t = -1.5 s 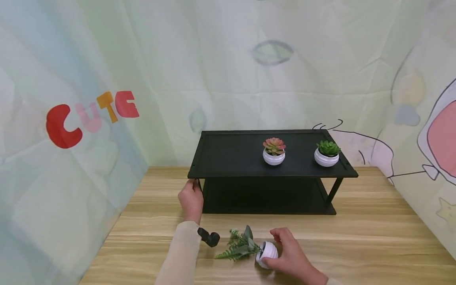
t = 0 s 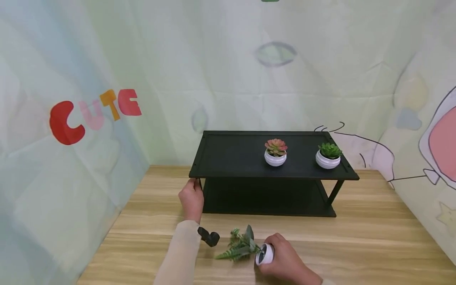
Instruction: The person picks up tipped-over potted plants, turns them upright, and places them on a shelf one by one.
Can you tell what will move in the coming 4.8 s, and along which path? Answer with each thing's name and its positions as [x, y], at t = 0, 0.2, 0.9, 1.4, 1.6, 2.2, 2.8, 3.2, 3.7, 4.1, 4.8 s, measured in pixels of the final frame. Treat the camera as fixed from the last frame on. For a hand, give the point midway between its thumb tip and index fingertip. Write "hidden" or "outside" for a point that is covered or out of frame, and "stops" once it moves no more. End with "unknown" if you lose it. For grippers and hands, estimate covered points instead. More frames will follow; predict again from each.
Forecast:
leafy fern plant in white pot: [257, 251] [258, 246] [263, 242] [264, 243] [264, 244] [265, 244] [266, 246] [266, 246] [267, 248] [268, 245] [264, 231]
right hand: [254, 254] [254, 251] [256, 249] [257, 250] [258, 251] [257, 250] [258, 250] [257, 249] [258, 252] [259, 250] [256, 236]

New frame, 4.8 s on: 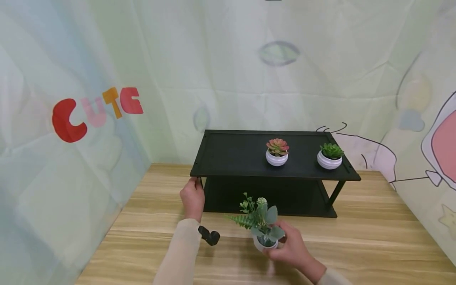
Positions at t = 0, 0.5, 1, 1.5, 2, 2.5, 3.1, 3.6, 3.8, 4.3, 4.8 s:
leafy fern plant in white pot: [264, 230] [260, 220] [258, 209] [255, 199] [251, 188] [248, 182] [240, 170] [239, 161] [238, 157] [233, 151] [230, 144]
right hand: [256, 235] [254, 227] [251, 216] [249, 205] [245, 197] [242, 190] [235, 179] [233, 171] [232, 167] [226, 159] [223, 152]

